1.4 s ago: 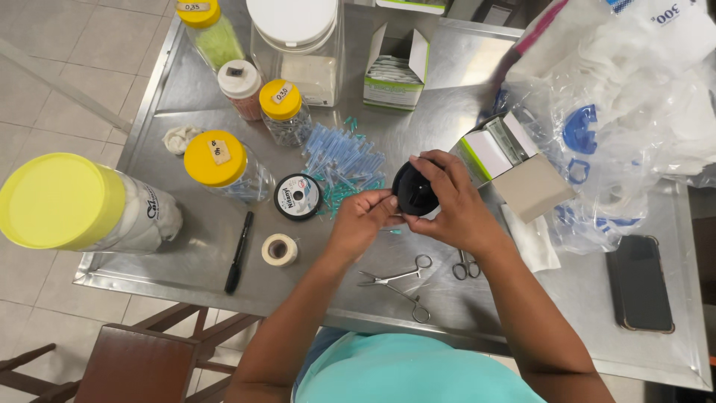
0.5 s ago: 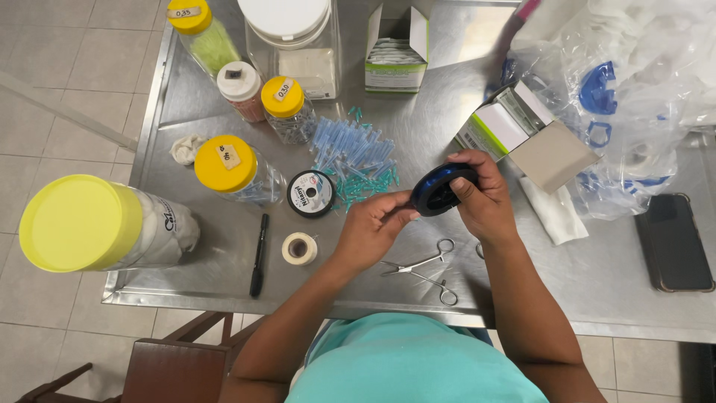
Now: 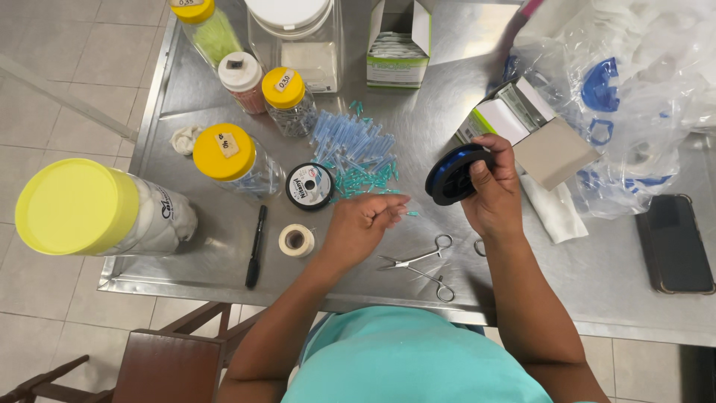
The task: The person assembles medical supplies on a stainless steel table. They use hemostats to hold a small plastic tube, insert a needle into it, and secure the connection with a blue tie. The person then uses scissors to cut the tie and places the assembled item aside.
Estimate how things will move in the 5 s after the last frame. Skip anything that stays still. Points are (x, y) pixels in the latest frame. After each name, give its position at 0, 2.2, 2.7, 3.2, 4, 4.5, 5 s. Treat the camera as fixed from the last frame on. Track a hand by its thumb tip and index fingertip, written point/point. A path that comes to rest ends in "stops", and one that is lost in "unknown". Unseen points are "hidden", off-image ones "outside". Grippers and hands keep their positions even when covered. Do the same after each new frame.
black spool of blue nylon line: (460, 174) (521, 171) (503, 167) (448, 169) (442, 158) (444, 155) (425, 153)
right hand: (476, 162)/(478, 145) (493, 182)/(511, 165) (474, 180)/(499, 165) (429, 183)/(453, 167) (425, 170)/(457, 157) (429, 169)/(460, 158) (420, 166)/(451, 152)

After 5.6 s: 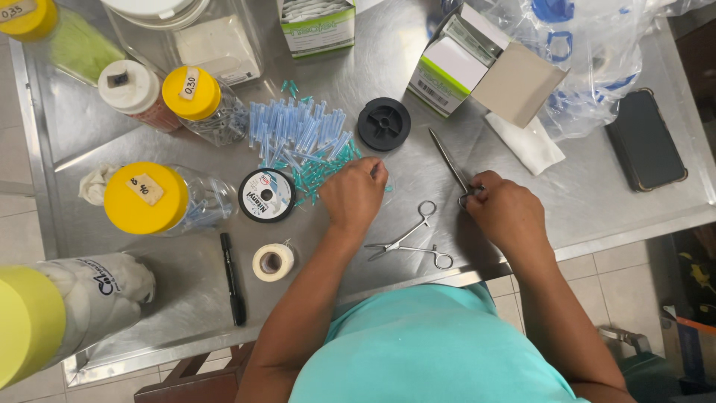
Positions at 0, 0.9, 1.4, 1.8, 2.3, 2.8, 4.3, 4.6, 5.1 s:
steel scissors: (454, 171) (412, 191) (463, 179) (460, 151) (456, 156) stops
needle with teal hub: (387, 188) (387, 188) (387, 188) (387, 188) (387, 188) (387, 188) (367, 172) (374, 187) (376, 187)
left hand: (379, 167)/(377, 166) (380, 168)/(379, 168) (382, 160)/(381, 157) (399, 173)/(400, 171) (416, 187)/(419, 188) (370, 162)/(356, 155) (364, 165)/(364, 159) (367, 168)/(367, 164) (370, 169)/(370, 164)
right hand: (470, 203)/(477, 188) (420, 208)/(425, 211) (476, 214)/(473, 194) (483, 173)/(480, 160) (419, 191)/(416, 184) (593, 117)/(600, 120) (413, 195)/(417, 197) (412, 195)/(416, 197) (409, 197)/(413, 200)

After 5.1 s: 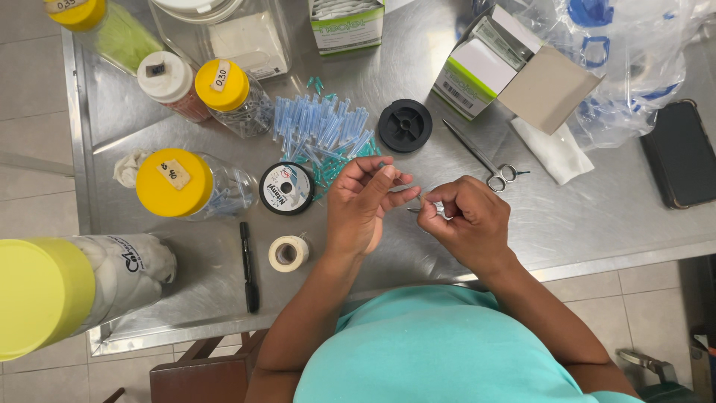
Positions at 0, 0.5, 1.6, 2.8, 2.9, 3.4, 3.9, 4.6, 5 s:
needle with teal hub: (395, 185) (396, 184) (397, 182) (394, 177) (395, 177) (397, 176) (397, 176) (406, 184) (412, 185)
left hand: (391, 167)/(390, 162) (390, 169)/(388, 164) (383, 166)/(382, 163) (392, 172)/(378, 154) (396, 173)/(375, 150) (403, 176)/(369, 148) (402, 176)/(369, 146) (426, 193)/(402, 153) (413, 185)/(405, 171)
right hand: (427, 197)/(431, 200) (428, 196)/(432, 199) (417, 201)/(438, 186) (419, 200)/(427, 196) (419, 198)/(426, 191) (426, 202)/(434, 197) (423, 202)/(419, 213) (417, 179)/(416, 170) (703, 89)/outside

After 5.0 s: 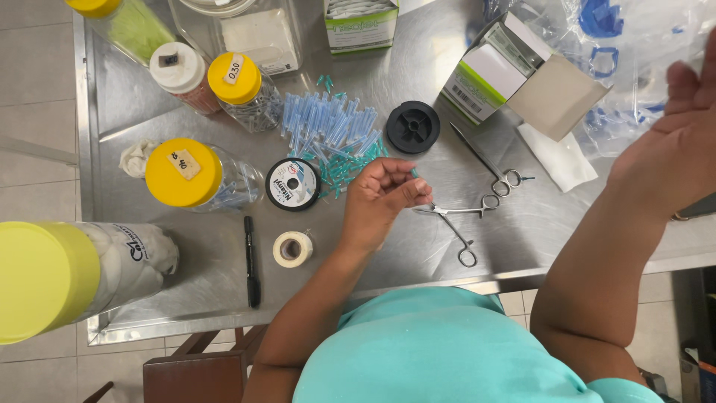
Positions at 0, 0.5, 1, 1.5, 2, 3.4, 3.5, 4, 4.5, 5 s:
curved steel hemostat: (452, 221) (452, 221) (452, 221) (452, 221) (452, 221) (452, 221) (452, 221) (452, 218) (447, 231) (435, 223)
needle with teal hub: (421, 184) (419, 184) (418, 184) (420, 186) (422, 187) (420, 190) (421, 190) (401, 175) (392, 165) (411, 162)
left hand: (422, 184)/(414, 169) (424, 181)/(413, 168) (423, 179)/(412, 167) (423, 182)/(414, 169) (426, 186)/(416, 171) (423, 185)/(412, 174) (423, 186)/(413, 174) (389, 164)/(381, 155) (387, 163)/(376, 158) (401, 169)/(388, 166)
right hand: (713, 99)/outside (419, 140)/(423, 136) (410, 162)/(411, 151) (425, 133)/(424, 129) (421, 139)/(421, 141) (408, 160)/(411, 163) (409, 158)/(413, 162) (445, 223)/(443, 201) (471, 259)/(476, 231) (424, 279)/(425, 237)

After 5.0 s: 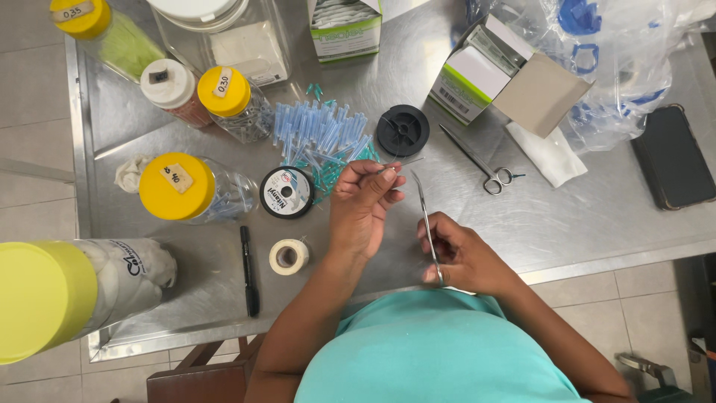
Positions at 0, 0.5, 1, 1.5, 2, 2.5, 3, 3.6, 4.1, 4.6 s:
curved steel hemostat: (427, 224) (421, 200) (426, 204) (421, 213) (421, 214) (423, 212) (423, 213) (431, 224) (434, 221) (419, 244)
needle with teal hub: (401, 165) (403, 165) (414, 165) (412, 164) (412, 165) (411, 163) (408, 166) (410, 176) (404, 153) (414, 164)
left hand: (391, 172)/(378, 170) (398, 172)/(388, 165) (403, 173)/(403, 168) (396, 171)/(398, 170) (397, 171)/(398, 171) (398, 170)/(402, 168) (396, 172)/(400, 172) (406, 177)/(410, 173) (390, 166)/(396, 163) (397, 171)/(403, 167)
right hand: (420, 280)/(420, 238) (414, 242)/(416, 228) (424, 246)/(424, 234) (417, 256)/(421, 244) (418, 257)/(418, 243) (421, 251)/(420, 242) (424, 252)/(418, 243) (438, 264)/(424, 260) (429, 267)/(434, 217) (450, 264)/(437, 235)

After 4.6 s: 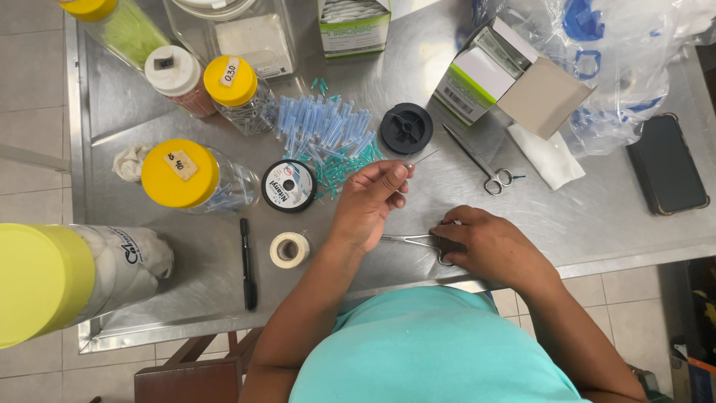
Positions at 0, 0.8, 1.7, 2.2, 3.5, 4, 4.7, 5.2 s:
needle with teal hub: (420, 160) (430, 184) (415, 175) (228, 174) hidden (406, 181) stops
left hand: (402, 166)/(408, 163) (424, 189)/(426, 185) (413, 181)/(412, 175) (222, 179)/(227, 171) (402, 211)/(402, 205) (406, 188)/(406, 180) (407, 183)/(407, 176) (408, 182)/(406, 174)
right hand: (450, 261)/(437, 233) (524, 155)/(527, 158) (481, 154)/(470, 161) (620, 157)/(618, 156) (422, 193)/(428, 195) (461, 205)/(464, 193) (449, 259)/(445, 239) (455, 256)/(449, 241)

